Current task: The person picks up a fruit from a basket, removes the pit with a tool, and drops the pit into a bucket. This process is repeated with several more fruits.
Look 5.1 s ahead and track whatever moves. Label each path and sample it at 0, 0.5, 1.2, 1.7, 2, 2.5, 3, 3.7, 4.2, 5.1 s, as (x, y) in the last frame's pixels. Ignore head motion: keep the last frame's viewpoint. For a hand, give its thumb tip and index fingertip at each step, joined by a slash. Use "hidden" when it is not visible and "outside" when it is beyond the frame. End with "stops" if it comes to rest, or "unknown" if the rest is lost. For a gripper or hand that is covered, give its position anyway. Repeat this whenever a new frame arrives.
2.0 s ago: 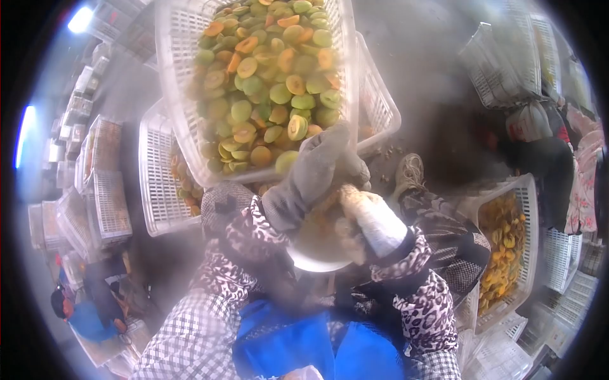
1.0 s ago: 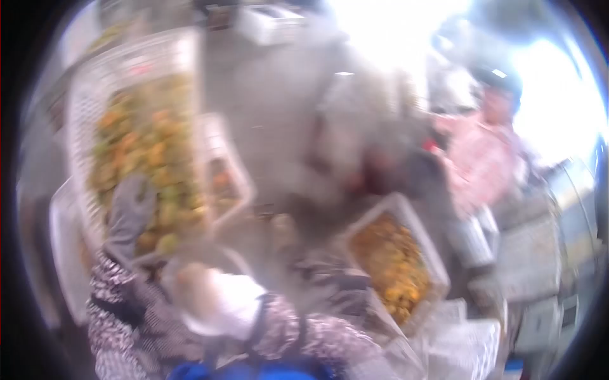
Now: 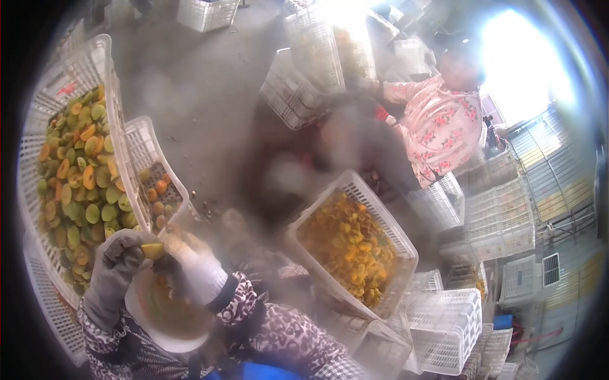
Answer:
pitting tool with wooden handle: (168, 244) (160, 246) (157, 255) (147, 266) (165, 277) (184, 301) (163, 286) (165, 252) (172, 247) (162, 265)
yellow-green fruit half: (151, 250) (151, 235) (134, 242) (135, 254) (142, 259) hidden hidden hidden hidden hidden
green fruit half: hidden hidden hidden hidden hidden hidden hidden (134, 231) (151, 243) (155, 252)
left hand: (142, 257)/(148, 245) (155, 238)/(162, 210) (128, 223)/(148, 224) (127, 235)/(143, 233) (141, 247)/(143, 227) (66, 244)/(76, 246) (115, 248)/(108, 228) (127, 214)/(145, 205) (158, 239)/(161, 220) (138, 222)/(160, 241)
right hand: (168, 233)/(158, 235) (170, 248)/(173, 232) (153, 265)/(165, 252) (147, 275)/(151, 265) (168, 273)/(165, 275) (188, 312)/(190, 306) (165, 296)/(165, 286) (165, 264)/(166, 251) (168, 256)/(179, 252) (162, 268)/(164, 275)

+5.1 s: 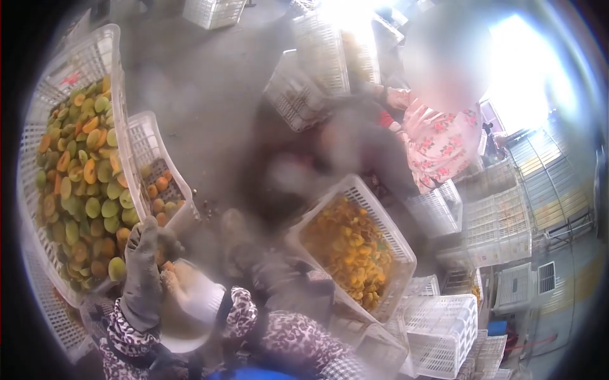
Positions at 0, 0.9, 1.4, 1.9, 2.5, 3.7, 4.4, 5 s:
pitting tool with wooden handle: (167, 266) (167, 275) (169, 283) (189, 311) (200, 306) (136, 269) (142, 273) (150, 284)
green fruit half: (117, 269) (117, 269) (117, 269) (117, 269) (109, 260) (121, 248) (134, 260) (128, 275)
left hand: (144, 220)/(167, 240) (151, 233)/(170, 245) (173, 245)/(179, 268) unknown
right hand: (168, 269)/(169, 276) (173, 282)/(166, 278) (178, 281)/(169, 285) (192, 322)/(192, 316) (201, 310)/(203, 307) (138, 285)/(138, 272) (147, 283)/(147, 272) (150, 296)/(148, 296)

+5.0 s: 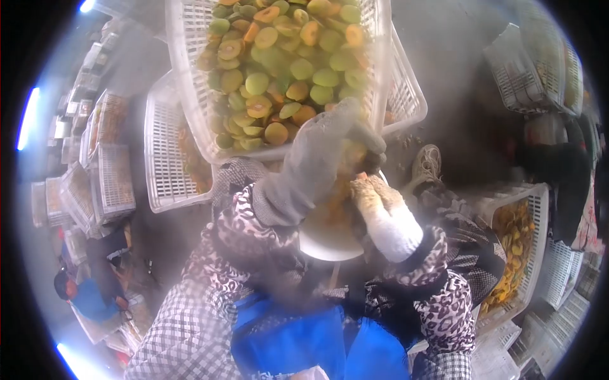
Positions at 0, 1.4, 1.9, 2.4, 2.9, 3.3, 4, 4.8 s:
pitting tool with wooden handle: (361, 178) (359, 204) (383, 163) (387, 168) (375, 171) (369, 181) (374, 228) (354, 188)
yellow-green fruit half: hidden hidden (361, 118) (377, 146) (368, 152) (369, 157) (331, 160) hidden
left hand: (369, 147)/(378, 109) (264, 88)/(257, 70) (349, 67)/(392, 113) (376, 103)/(408, 134) (369, 113)/(396, 143) (368, 110)/(391, 140) (353, 141)/(352, 146) (270, 112)/(264, 96)
right hand: (356, 192)/(345, 188) (359, 214)/(365, 205) (378, 191)/(378, 165) (386, 181)/(396, 171) (363, 192)/(377, 172) (366, 189)/(358, 202) (388, 243)/(368, 236) (355, 200)/(360, 188)

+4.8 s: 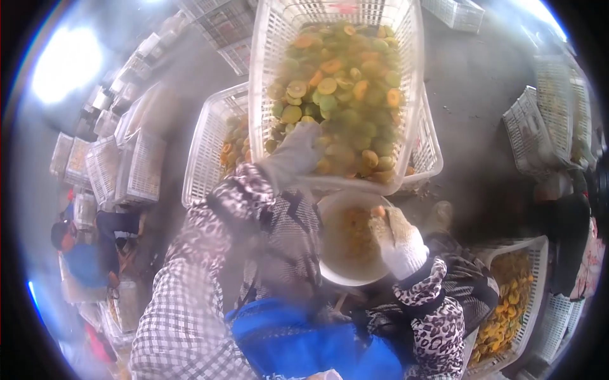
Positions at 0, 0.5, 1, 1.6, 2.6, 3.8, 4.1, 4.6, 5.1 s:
pitting tool with wooden handle: (378, 212) (405, 210) (412, 210) (410, 201) (397, 214) (368, 251) (374, 247) (397, 194) (402, 197)
green fruit half: hidden (412, 190) (404, 179) (404, 184) (392, 197) hidden hidden hidden hidden
left hand: (322, 145)/(319, 132) (410, 150)/(426, 158) (405, 163)/(417, 172) (406, 168)/(421, 174) (406, 184)/(411, 200) (301, 142)/(293, 141) (327, 162)/(318, 158) (392, 166)/(406, 154) (408, 167)/(418, 166)
right hand: (377, 221)/(382, 213) (403, 216)/(405, 206) (409, 219)/(407, 221) (408, 210)/(409, 206) (394, 214)/(394, 214) (370, 262)/(373, 260) (378, 260)/(381, 250) (389, 216)/(395, 195) (400, 208)/(395, 203)

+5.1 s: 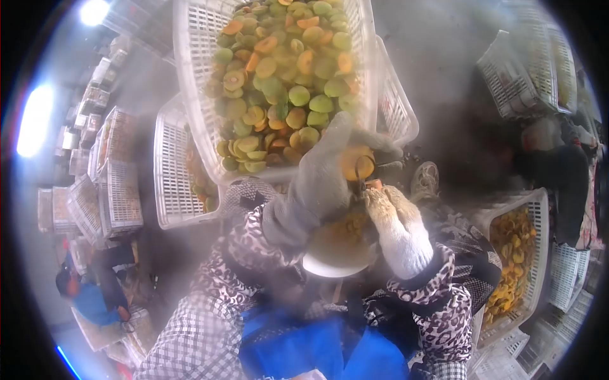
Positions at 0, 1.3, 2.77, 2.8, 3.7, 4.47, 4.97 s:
pitting tool with wooden handle: (372, 184) (371, 200) (365, 227) (365, 227) (400, 194) (372, 179) (360, 201)
orange fruit half: (357, 163) (357, 185) (353, 194) (349, 193) hidden hidden hidden
orange fruit half: hidden hidden hidden hidden hidden (355, 159) (351, 172)
left hand: (371, 149)/(385, 146) (351, 127)/(388, 154) (354, 171)/(377, 163) (350, 176)/(371, 162) (336, 133)/(329, 120) (381, 157)/(390, 146) (347, 132)/(379, 156)
right hand: (371, 199)/(365, 192) (369, 207)/(369, 199) (379, 218)/(360, 210) (379, 224)/(361, 218) (396, 208)/(394, 200) (375, 203)/(371, 180) (379, 193)/(360, 197)

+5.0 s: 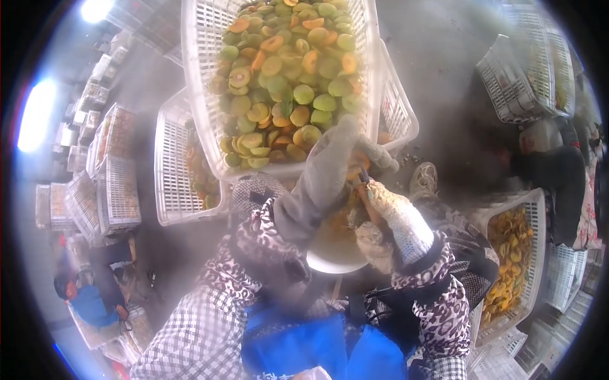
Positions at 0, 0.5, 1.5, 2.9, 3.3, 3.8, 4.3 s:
pitting tool with wooden handle: (364, 195) (362, 196) hidden (366, 176) (368, 174) (351, 178) (356, 190)
orange fruit half: (357, 166) (364, 173) (338, 154) hidden hidden hidden hidden
orange fruit half: hidden hidden hidden (350, 148) (349, 153) (344, 158) (353, 161)
left hand: (354, 127)/(383, 152) (359, 129)/(387, 154) (314, 115)/(336, 132) (371, 138)/(371, 123) (369, 133)/(373, 133) (326, 112)/(365, 142) (338, 120)/(370, 143)
right hand: (382, 187)/(364, 190) (364, 199)/(355, 209) (374, 236)/(375, 228) (366, 190)/(365, 176) (370, 189)/(376, 184) (350, 187)/(347, 183) (360, 196)/(344, 194)

